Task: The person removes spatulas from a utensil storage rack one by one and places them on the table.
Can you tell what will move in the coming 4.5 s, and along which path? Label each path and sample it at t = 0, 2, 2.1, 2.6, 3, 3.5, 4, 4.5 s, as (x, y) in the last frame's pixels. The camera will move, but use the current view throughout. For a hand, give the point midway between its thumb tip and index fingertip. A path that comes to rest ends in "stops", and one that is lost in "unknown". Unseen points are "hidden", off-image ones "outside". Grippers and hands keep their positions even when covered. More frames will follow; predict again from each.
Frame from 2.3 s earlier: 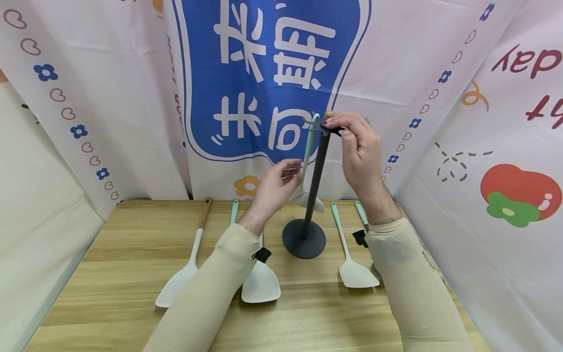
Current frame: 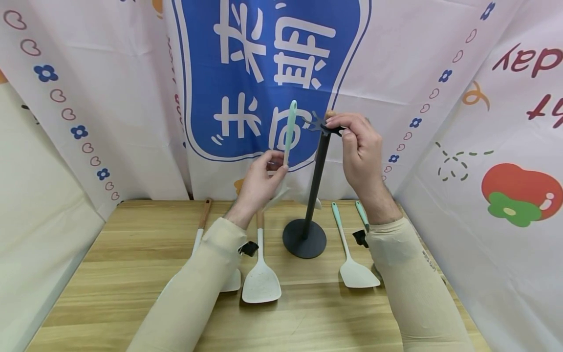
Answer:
white spatula with mint green handle: (286, 158) (213, 173) (205, 175) (184, 185) (170, 189) (162, 203) (158, 217) (158, 234)
left hand: (280, 163) (207, 170) (199, 172) (178, 180) (165, 185) (157, 196) (154, 208) (157, 220)

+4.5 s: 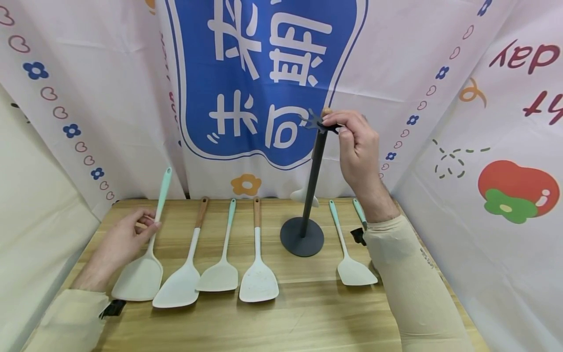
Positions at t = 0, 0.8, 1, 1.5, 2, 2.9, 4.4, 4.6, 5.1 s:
white spatula with mint green handle: (154, 234) (156, 252) stops
left hand: (152, 220) (156, 237) (156, 238) (155, 242) (156, 242) (176, 217) (219, 205) (227, 203) (250, 194)

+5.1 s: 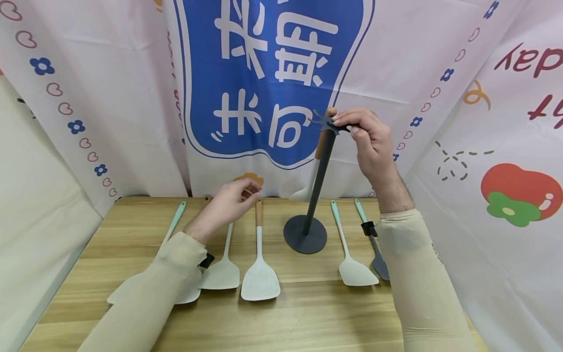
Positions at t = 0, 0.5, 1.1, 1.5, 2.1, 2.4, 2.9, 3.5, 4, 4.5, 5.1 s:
white spatula with wooden handle: (316, 163) (316, 163) (316, 163) (316, 163) (317, 163) (316, 163) (312, 158) (305, 162) (294, 165) (279, 163) (254, 162)
left hand: (253, 193) (271, 187) (292, 180) (301, 178) (307, 177) (306, 175) (304, 173) (297, 174) (287, 174) (273, 172) (249, 171)

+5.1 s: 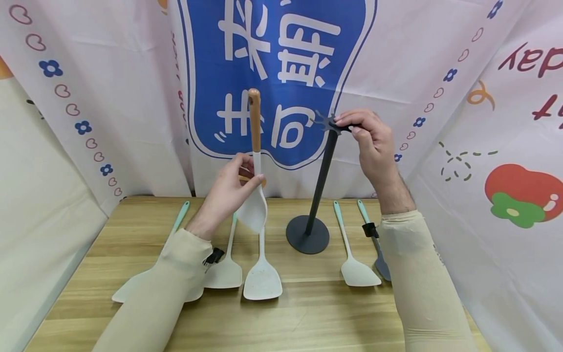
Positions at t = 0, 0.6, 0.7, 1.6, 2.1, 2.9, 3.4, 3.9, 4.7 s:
white spatula with wooden handle: (257, 162) (220, 161) (213, 161) (152, 161) (124, 170) (110, 183) (123, 204) (127, 221) (127, 245)
left hand: (252, 171) (217, 167) (210, 165) (151, 165) (123, 175) (108, 188) (119, 205) (123, 218) (126, 240)

